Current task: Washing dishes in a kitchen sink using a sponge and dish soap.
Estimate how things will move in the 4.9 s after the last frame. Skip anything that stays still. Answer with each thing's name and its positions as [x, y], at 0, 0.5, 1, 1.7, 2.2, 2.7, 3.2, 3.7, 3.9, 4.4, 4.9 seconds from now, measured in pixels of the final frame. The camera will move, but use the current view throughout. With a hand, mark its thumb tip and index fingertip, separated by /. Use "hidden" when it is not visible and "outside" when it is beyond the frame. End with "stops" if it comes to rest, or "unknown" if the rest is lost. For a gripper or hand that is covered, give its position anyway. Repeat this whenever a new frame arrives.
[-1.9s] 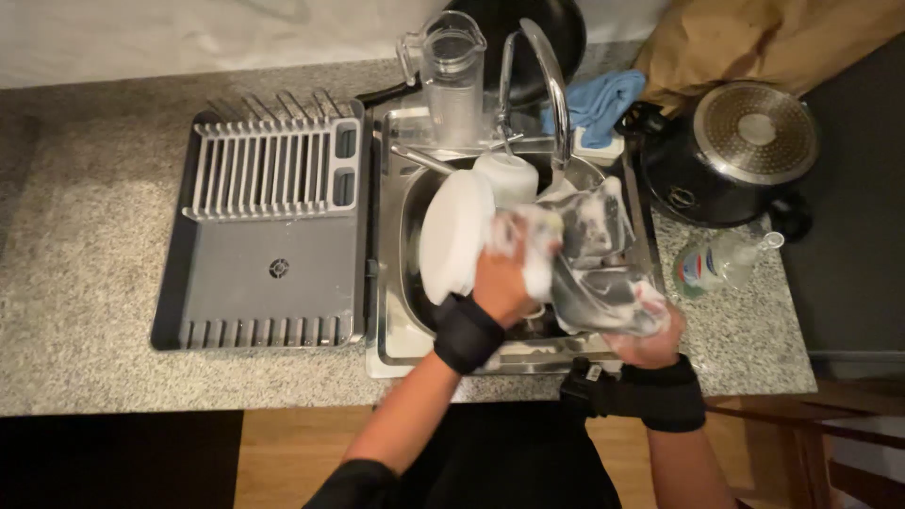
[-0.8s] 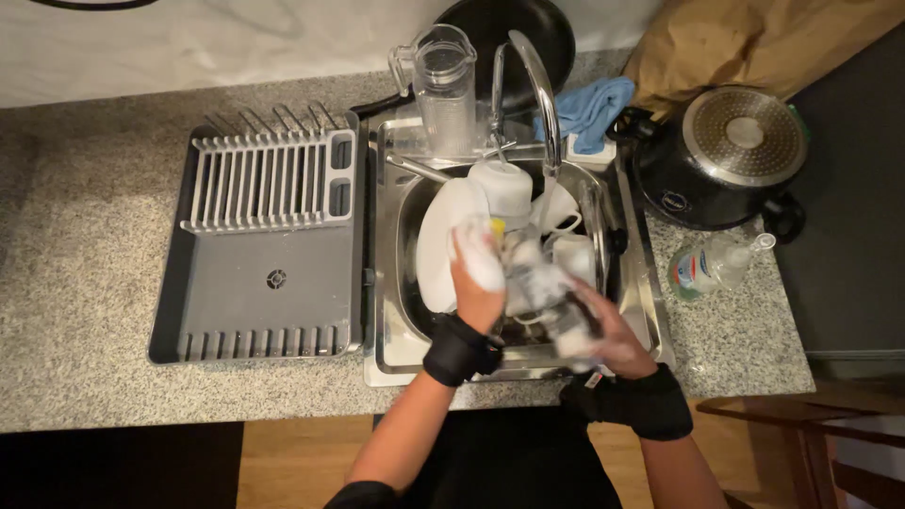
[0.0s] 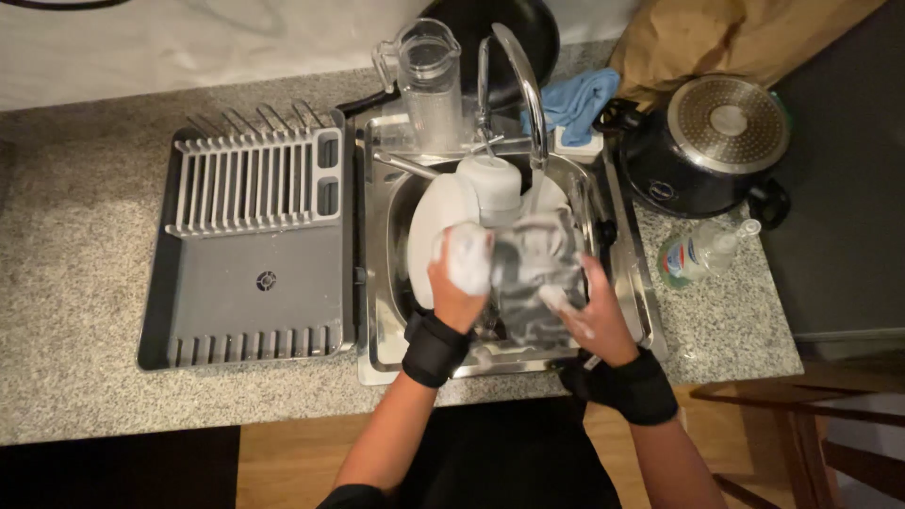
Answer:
gray plastic cutlery holder: [537, 277] [526, 288] [544, 266] [588, 247] [545, 252] [575, 237] [578, 235] [565, 225] [533, 230] [521, 231] [522, 219]
yellow sponge: [471, 252] [492, 244] [487, 251] [512, 281] [500, 324] stops
left hand: [486, 243]/[486, 237] [505, 241]/[505, 224] [470, 274]/[467, 234] [503, 297]/[504, 249] [525, 275]/[537, 241] [551, 188]/[541, 183] [556, 186]/[551, 191] [570, 207]/[534, 200] [552, 225]/[528, 207] [536, 236]/[518, 205] [531, 226]/[521, 199]
right hand: [550, 306]/[576, 255] [532, 315]/[544, 260] [546, 309]/[558, 258] [615, 270]/[653, 240] [551, 285]/[576, 229] [568, 264]/[598, 212] [582, 255]/[609, 207] [561, 248]/[580, 201] [557, 233]/[550, 204] [525, 175]/[531, 190] [539, 163]/[534, 164]

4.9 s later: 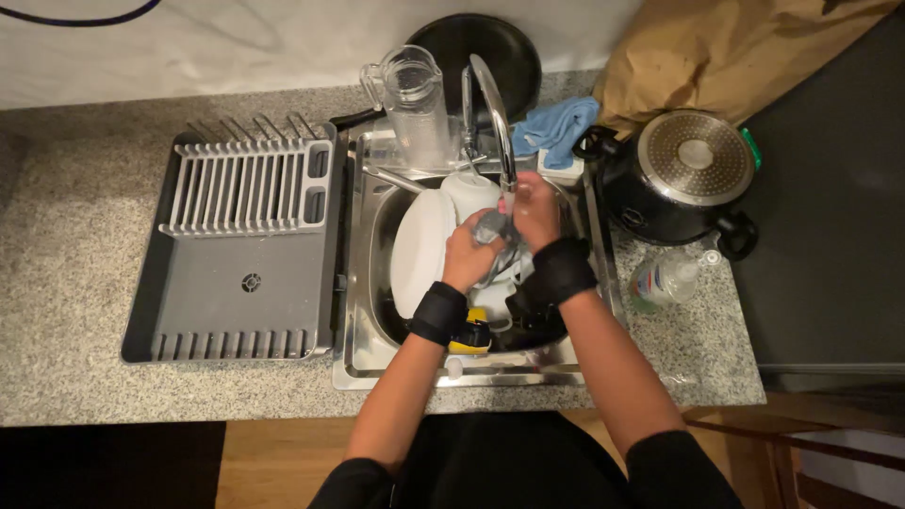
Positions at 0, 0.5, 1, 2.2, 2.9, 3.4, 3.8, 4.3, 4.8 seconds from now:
gray plastic cutlery holder: [495, 233] [499, 231] [525, 220] [551, 186] [558, 173] [547, 187] [543, 184] [526, 228] [530, 229]
left hand: [502, 241]/[495, 214] [501, 245]/[490, 213] [494, 242]/[512, 210] [550, 212]/[536, 194] [558, 205]/[535, 181] [555, 217]/[538, 204] [549, 212]/[517, 194] [538, 248]/[508, 228] [537, 255]/[511, 228]
right hand: [518, 180]/[513, 181] [531, 189]/[525, 181] [548, 222]/[561, 172] [573, 249]/[580, 204] [576, 248]/[581, 203] [572, 250]/[579, 205] stops

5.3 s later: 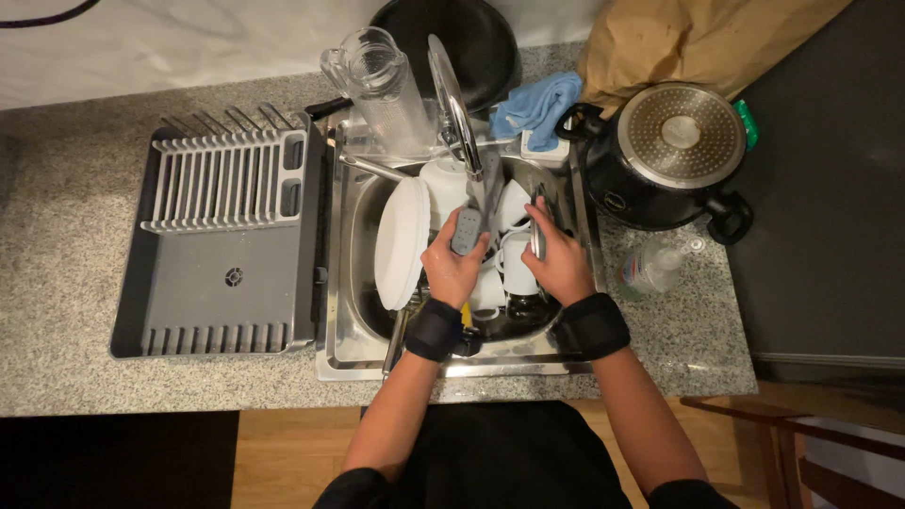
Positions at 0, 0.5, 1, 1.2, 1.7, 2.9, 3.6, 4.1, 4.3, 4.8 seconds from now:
gray plastic cutlery holder: [477, 215] [476, 214] [449, 222] [455, 223] [492, 235] [521, 241] [504, 239] [466, 217] [471, 221] [486, 210]
left hand: [486, 235]/[463, 207] [484, 234]/[458, 207] [429, 232]/[419, 222] [425, 236]/[425, 231] [462, 261]/[484, 261] [488, 237]/[495, 217] [464, 238]/[463, 205] [437, 235]/[407, 202] [455, 248]/[423, 217] [469, 243]/[442, 215]
right hand: [527, 252]/[532, 204] [527, 251]/[530, 205] [519, 251]/[528, 215] [516, 257]/[523, 259] [492, 261]/[514, 244] [516, 273]/[544, 239] [525, 254]/[544, 225] [507, 211]/[515, 185] [514, 209]/[510, 201] [520, 210]/[515, 196]

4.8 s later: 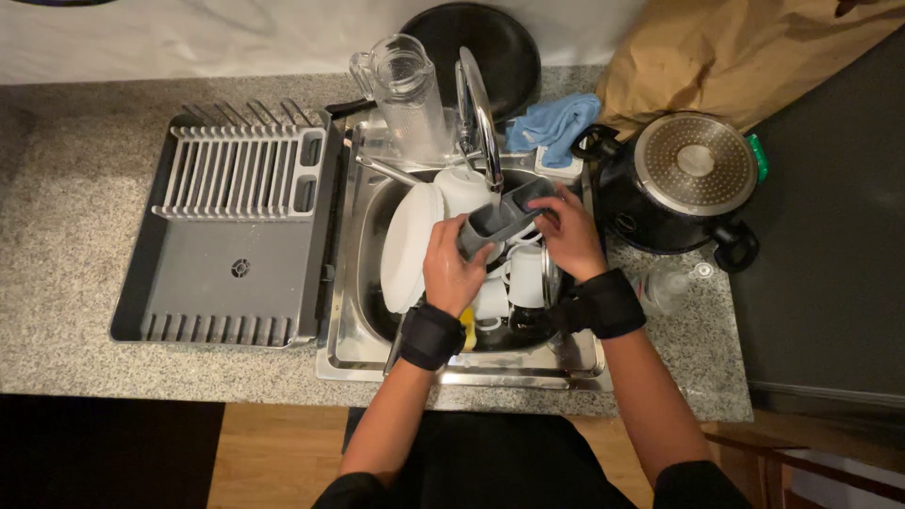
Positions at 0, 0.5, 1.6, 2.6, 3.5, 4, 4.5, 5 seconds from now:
gray plastic cutlery holder: [506, 216] [488, 222] [515, 200] [473, 235] [487, 230] [481, 237] [490, 233] [514, 211]
left hand: [488, 248]/[464, 218] [483, 251]/[453, 226] [505, 231]/[486, 199] [470, 256]/[433, 228] [477, 264]/[449, 243] [473, 273]/[446, 250] [482, 270]/[452, 249] [503, 242]/[475, 220]
right hand: [538, 219]/[534, 206] [521, 218]/[525, 185] [549, 203]/[545, 180] [517, 227]/[514, 214] [533, 213]/[529, 204] [528, 219]/[525, 212] [530, 219]/[527, 211] [565, 204]/[553, 195]

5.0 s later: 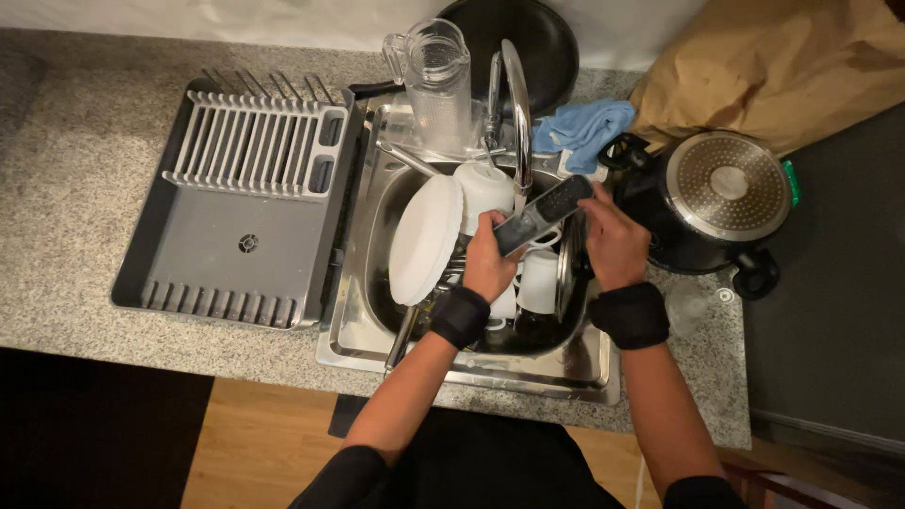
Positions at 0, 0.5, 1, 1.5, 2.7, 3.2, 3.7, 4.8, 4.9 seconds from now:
gray plastic cutlery holder: [542, 213] [543, 213] [509, 226] [486, 242] [503, 242] [509, 245] [499, 238] [533, 224] [539, 220]
left hand: [526, 244]/[500, 220] [524, 244]/[509, 210] [511, 256]/[481, 222] [491, 266]/[465, 236] [512, 271]/[487, 240] [514, 272]/[494, 238] [505, 249]/[467, 226] [481, 255]/[501, 225] [491, 228]/[512, 224]
right hand: [596, 212]/[585, 202] [595, 213]/[586, 201] [555, 206]/[550, 193] [515, 200]/[508, 199] [541, 162]/[539, 163] [555, 164]/[546, 167] [537, 188]/[534, 182] [558, 227]/[564, 178] [563, 232]/[561, 183]

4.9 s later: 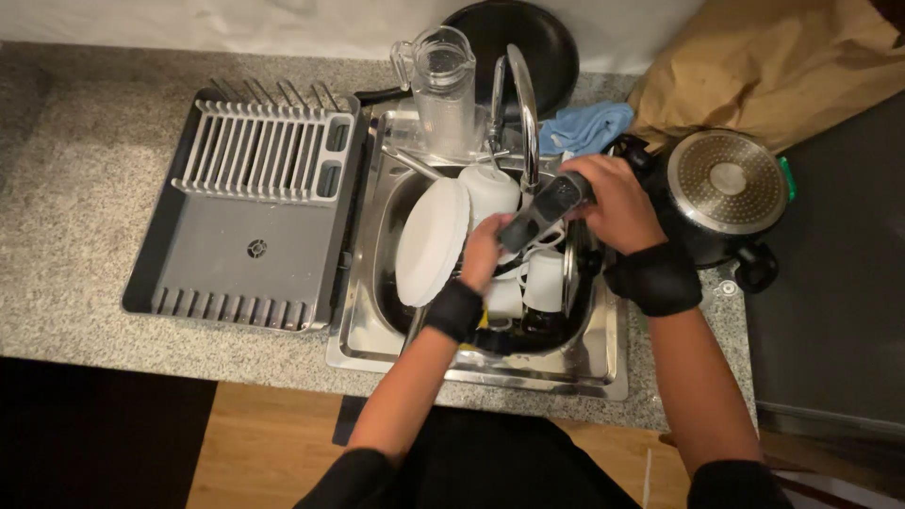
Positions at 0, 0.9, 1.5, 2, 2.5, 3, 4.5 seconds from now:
gray plastic cutlery holder: [543, 212] [555, 213] [547, 250] [389, 175] [321, 114] [308, 136] [308, 136]
yellow sponge: [481, 320] [481, 320] [481, 320] [481, 320] [481, 320] [481, 320] [379, 249]
left hand: [495, 224]/[516, 220] [529, 245]/[521, 209] [522, 287]/[516, 237] [384, 218]/[353, 187] [336, 149]/[293, 94] [377, 201]/[349, 170] [380, 259]/[367, 221]
right hand: [567, 221]/[565, 173] [568, 250]/[543, 249] [591, 267]/[560, 241] [479, 271]/[489, 252] [447, 292]/[454, 275] [473, 291]/[476, 281] [450, 252]/[465, 235]

